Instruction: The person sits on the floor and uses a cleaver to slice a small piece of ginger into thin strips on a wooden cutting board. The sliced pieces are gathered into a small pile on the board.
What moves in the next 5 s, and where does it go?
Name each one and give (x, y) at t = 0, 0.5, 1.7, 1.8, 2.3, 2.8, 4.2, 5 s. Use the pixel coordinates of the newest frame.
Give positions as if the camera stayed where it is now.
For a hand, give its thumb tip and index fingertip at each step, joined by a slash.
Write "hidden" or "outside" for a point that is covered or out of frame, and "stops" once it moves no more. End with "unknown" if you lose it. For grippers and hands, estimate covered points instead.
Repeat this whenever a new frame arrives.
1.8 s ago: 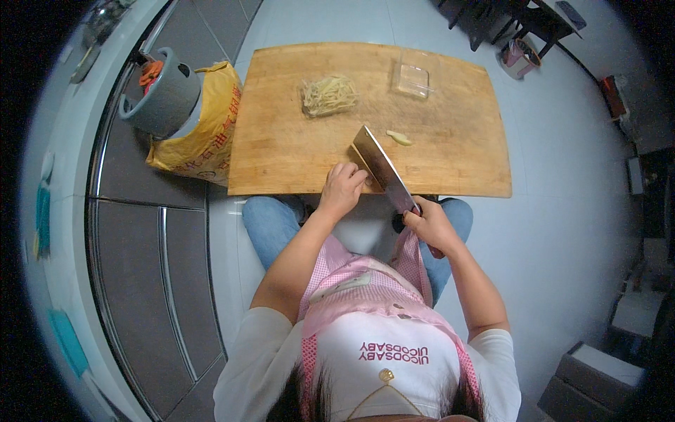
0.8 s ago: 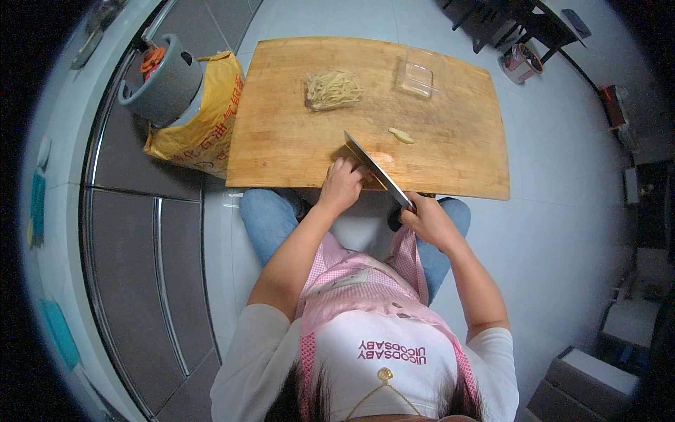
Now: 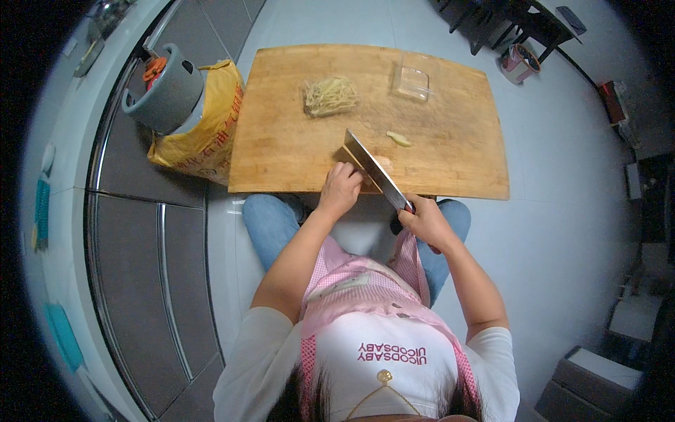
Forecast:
steel cleaver with dark red handle: (380, 175) (377, 174) (374, 170) (374, 171) (372, 161) (374, 164) (373, 160) (369, 165)
right hand: (403, 215)/(401, 204) (404, 210)/(404, 209) (401, 206)/(401, 206) (400, 205)/(402, 205) (394, 197)/(393, 194) stops

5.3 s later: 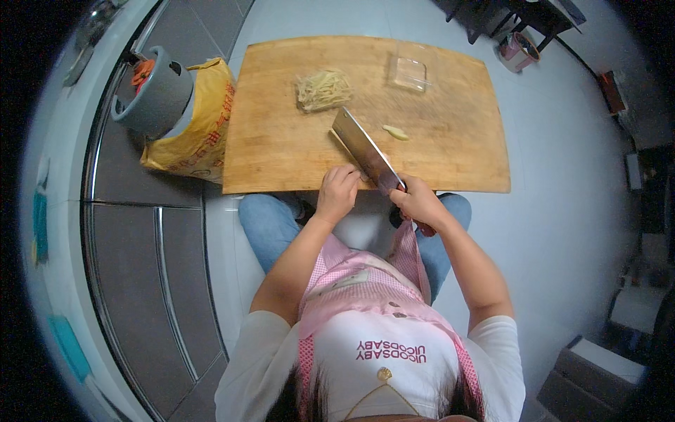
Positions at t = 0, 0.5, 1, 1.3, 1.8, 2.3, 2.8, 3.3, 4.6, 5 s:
right hand: (392, 194)/(389, 187) (391, 198)/(390, 192) (394, 203)/(397, 201) (393, 203)/(393, 196) (391, 196)/(391, 191) (393, 201)/(391, 196) (394, 202)/(395, 200) (389, 197)/(388, 190) (389, 195)/(392, 194) (390, 199)/(392, 196)

